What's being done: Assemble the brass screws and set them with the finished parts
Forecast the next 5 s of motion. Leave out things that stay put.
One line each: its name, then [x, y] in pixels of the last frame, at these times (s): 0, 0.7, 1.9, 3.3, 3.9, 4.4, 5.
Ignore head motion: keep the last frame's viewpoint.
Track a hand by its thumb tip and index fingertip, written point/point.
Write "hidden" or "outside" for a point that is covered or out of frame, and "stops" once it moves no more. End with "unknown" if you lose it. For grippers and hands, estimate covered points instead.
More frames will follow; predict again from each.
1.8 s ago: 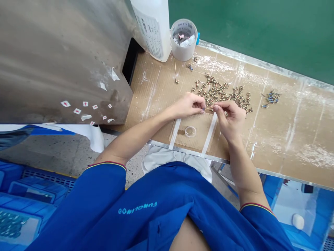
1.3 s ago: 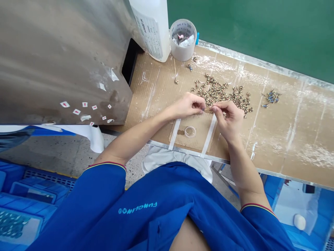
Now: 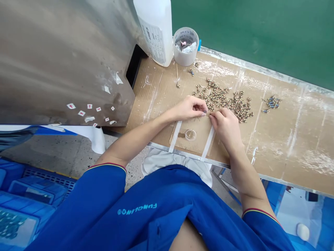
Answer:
left hand: [204, 116]/[206, 115] [206, 114]/[204, 115] [203, 118]/[198, 120] [207, 112]/[205, 114] [204, 113]/[201, 116] [208, 112]/[205, 114] [204, 113]/[201, 117]
right hand: [210, 115]/[208, 118] [210, 110]/[211, 111] [202, 116]/[206, 119] [207, 110]/[209, 112] [204, 113]/[209, 116] [209, 110]/[211, 112] [204, 113]/[208, 117]

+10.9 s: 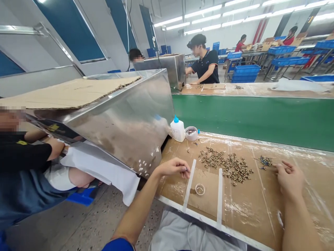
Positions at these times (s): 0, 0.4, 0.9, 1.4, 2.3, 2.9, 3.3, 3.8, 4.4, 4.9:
left hand: [190, 169]/[189, 174] [199, 152]/[195, 158] [197, 153]/[194, 153] [196, 146]/[190, 154] [196, 150]/[189, 150] [195, 150]/[195, 150] [194, 149]/[194, 151] [175, 143]/[176, 144] [186, 145]/[188, 146] [206, 160]/[207, 160]

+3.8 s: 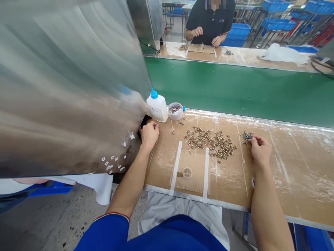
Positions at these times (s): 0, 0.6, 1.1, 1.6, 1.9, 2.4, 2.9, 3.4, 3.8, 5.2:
thin wooden glue applicator stick: hidden hidden hidden [189, 170] [188, 169] [188, 171] [199, 154] [200, 149] [200, 149] hidden
left hand: [156, 125]/[157, 127] [169, 127]/[171, 128] [192, 143]/[193, 142] [197, 148]/[195, 147] [196, 148]/[195, 148] [196, 147]/[195, 147] [197, 151]/[197, 151] [196, 155]/[197, 154] [196, 154]/[197, 154] [195, 148]/[193, 146]
right hand: [251, 137]/[249, 137] [253, 139]/[253, 136] [204, 153]/[204, 153] [187, 169]/[187, 170] [186, 169]/[186, 170] [187, 169]/[188, 174] [202, 151]/[202, 152] [204, 147]/[203, 147] [202, 147]/[201, 148] [192, 164]/[189, 164]

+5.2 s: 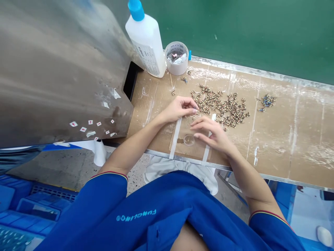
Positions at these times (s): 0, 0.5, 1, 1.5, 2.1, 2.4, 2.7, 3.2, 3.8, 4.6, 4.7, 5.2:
small blue-gray fitting: [197, 110] [197, 112] [198, 114] [199, 115] [199, 113] [199, 114] [200, 115] [199, 119] [200, 117] stops
small brass screw: hidden [204, 115] [206, 110] [206, 110] [203, 111] [202, 112] [202, 114] [201, 117] [204, 114] [212, 110] stops
left hand: [200, 113]/[196, 111] [199, 115]/[196, 113] [197, 116]/[200, 116] [199, 116]/[198, 118] [200, 115]/[199, 119] [199, 115]/[197, 120] [199, 116]/[194, 121] [198, 120]/[192, 123] [199, 118]/[197, 121] [201, 119]/[200, 119] [201, 119]/[200, 119] [202, 119]/[200, 114]
right hand: [194, 132]/[191, 132] [203, 115]/[201, 116] [206, 110]/[204, 111] [205, 110]/[205, 111] [203, 112]/[201, 113] [202, 112]/[201, 114] [200, 114]/[200, 116] [197, 117]/[200, 121] [204, 114]/[202, 117] [213, 110]/[211, 112] stops

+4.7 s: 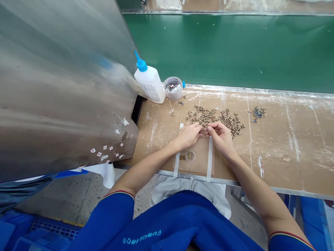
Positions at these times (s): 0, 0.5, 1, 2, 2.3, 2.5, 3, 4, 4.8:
small brass screw: [208, 127] [208, 127] [204, 129] [202, 131] [202, 133] [202, 132] [203, 130] [202, 130] [198, 131]
right hand: [207, 127]/[208, 128] [207, 126]/[208, 128] [202, 129]/[203, 130] [199, 133]/[202, 134] [199, 134]/[201, 136] [199, 133]/[201, 136] [203, 130]/[203, 131] [199, 131]/[202, 133] [196, 131]/[199, 134]

